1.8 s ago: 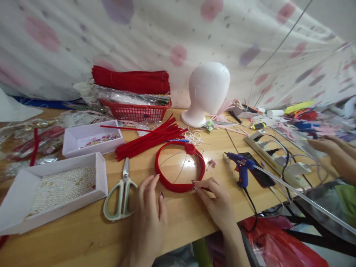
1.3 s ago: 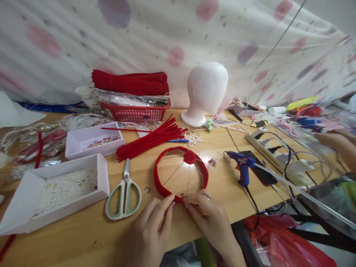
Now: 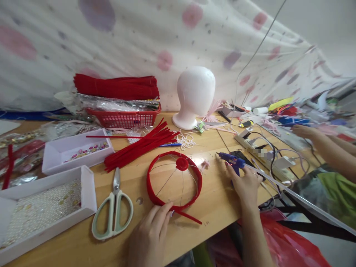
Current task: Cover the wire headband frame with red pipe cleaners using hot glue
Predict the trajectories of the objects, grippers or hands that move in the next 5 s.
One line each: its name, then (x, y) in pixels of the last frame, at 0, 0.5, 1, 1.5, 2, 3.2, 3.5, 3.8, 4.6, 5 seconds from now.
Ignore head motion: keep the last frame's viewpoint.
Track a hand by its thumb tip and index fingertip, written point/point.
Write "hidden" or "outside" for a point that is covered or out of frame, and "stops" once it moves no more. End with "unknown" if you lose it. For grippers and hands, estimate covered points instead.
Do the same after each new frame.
blue hot glue gun: (235, 162) (239, 208) (208, 216) (208, 217) (206, 217) (211, 216) (238, 173) (239, 165) stops
left hand: (166, 213)/(171, 203) (167, 209)/(171, 198) (166, 207)/(170, 197) (165, 207)/(170, 198) (166, 207)/(171, 197) (166, 206)/(170, 197) (166, 208)/(170, 199) (166, 209)/(169, 198) (167, 204)/(171, 198) (165, 204)/(169, 196)
right hand: (227, 162)/(233, 165) (224, 204)/(223, 201) (200, 225)/(205, 216) (199, 223)/(206, 217) (198, 223)/(206, 217) (206, 218)/(209, 210) (229, 170)/(228, 176) (233, 165)/(232, 171) (196, 210)/(194, 215) (197, 190)/(198, 196)

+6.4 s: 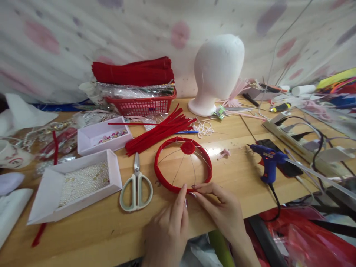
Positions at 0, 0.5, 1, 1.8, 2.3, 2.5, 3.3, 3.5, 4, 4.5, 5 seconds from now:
blue hot glue gun: (269, 159) (269, 159) (269, 159) (281, 166) (236, 211) (232, 210) (232, 208) (233, 210) (237, 209) (265, 169) (255, 166)
left hand: (181, 204)/(187, 187) (186, 198)/(189, 188) (182, 198)/(188, 188) (185, 197)/(188, 188) (186, 197)/(187, 188) (185, 197)/(187, 189) stops
right hand: (196, 193)/(195, 195) (203, 192)/(197, 192) (239, 188)/(241, 195) (263, 168)/(261, 170) (223, 215)/(232, 216) (218, 214)/(231, 215) (219, 212)/(229, 214) (220, 214)/(227, 213) (222, 214)/(225, 205) (251, 165)/(246, 171) (248, 195)/(256, 201)

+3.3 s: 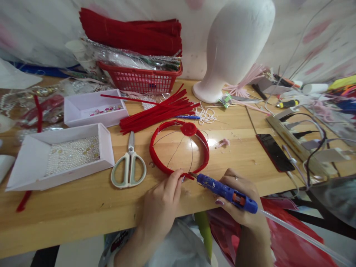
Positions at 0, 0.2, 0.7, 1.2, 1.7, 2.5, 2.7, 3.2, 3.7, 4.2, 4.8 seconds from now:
blue hot glue gun: (227, 194) (228, 195) (231, 195) (263, 160) (253, 157) stops
left hand: (180, 179)/(182, 172) (180, 178)/(182, 172) (181, 179)/(182, 172) (181, 179)/(180, 171) (181, 177)/(179, 172) (177, 180)/(180, 169) (177, 182)/(181, 170) (174, 184)/(173, 173) (167, 172)/(172, 171) (176, 191)/(178, 190) (127, 163)/(116, 165)
right hand: (212, 196)/(221, 198) (213, 198)/(219, 197) (215, 198)/(218, 190) (249, 156)/(243, 161) (242, 184)/(248, 190) (198, 170)/(203, 156) (197, 170)/(202, 157) (196, 172)/(201, 157) stops

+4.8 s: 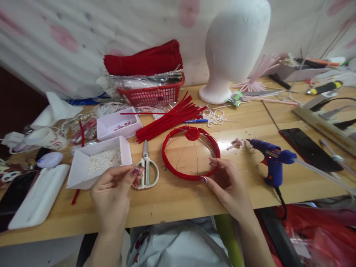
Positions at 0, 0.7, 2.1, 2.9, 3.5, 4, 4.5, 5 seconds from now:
red wire headband frame: (191, 154) (186, 154) (201, 151) (192, 153) (188, 155) (188, 156) (189, 156) (192, 154)
left hand: (139, 166)/(131, 168) (131, 155)/(137, 156) (172, 144)/(168, 149) (175, 144)/(171, 152) (161, 117)/(158, 126) (141, 117)/(142, 114) (157, 136)/(154, 142) (161, 141)/(158, 147)

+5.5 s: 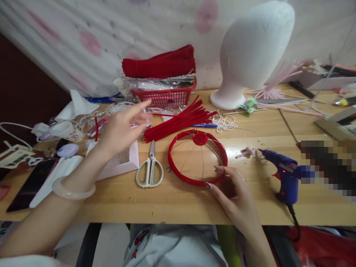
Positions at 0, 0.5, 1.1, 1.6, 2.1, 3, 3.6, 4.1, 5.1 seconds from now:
left hand: (150, 125)/(153, 106) (174, 169)/(179, 172) (152, 134)/(148, 140) (115, 146)/(130, 155) (106, 159)/(126, 163) (138, 161)/(145, 173) (171, 167)/(171, 180) (173, 167)/(173, 178) (173, 169)/(174, 184)

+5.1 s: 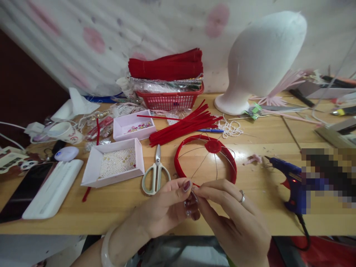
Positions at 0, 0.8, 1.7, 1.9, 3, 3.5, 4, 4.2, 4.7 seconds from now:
left hand: (194, 184)/(191, 197) (198, 187)/(195, 199) (196, 187)/(192, 199) (196, 188)/(194, 199) (199, 185)/(197, 195) (200, 185)/(197, 197) (202, 187)/(197, 198) (203, 188)/(198, 198) (199, 186)/(196, 197)
right hand: (202, 194)/(195, 197) (207, 199)/(199, 199) (206, 196)/(198, 195) (205, 197)/(199, 196) (206, 194)/(199, 193) (208, 194)/(201, 193) (211, 195)/(202, 193) (210, 196)/(201, 194) (208, 194)/(200, 193)

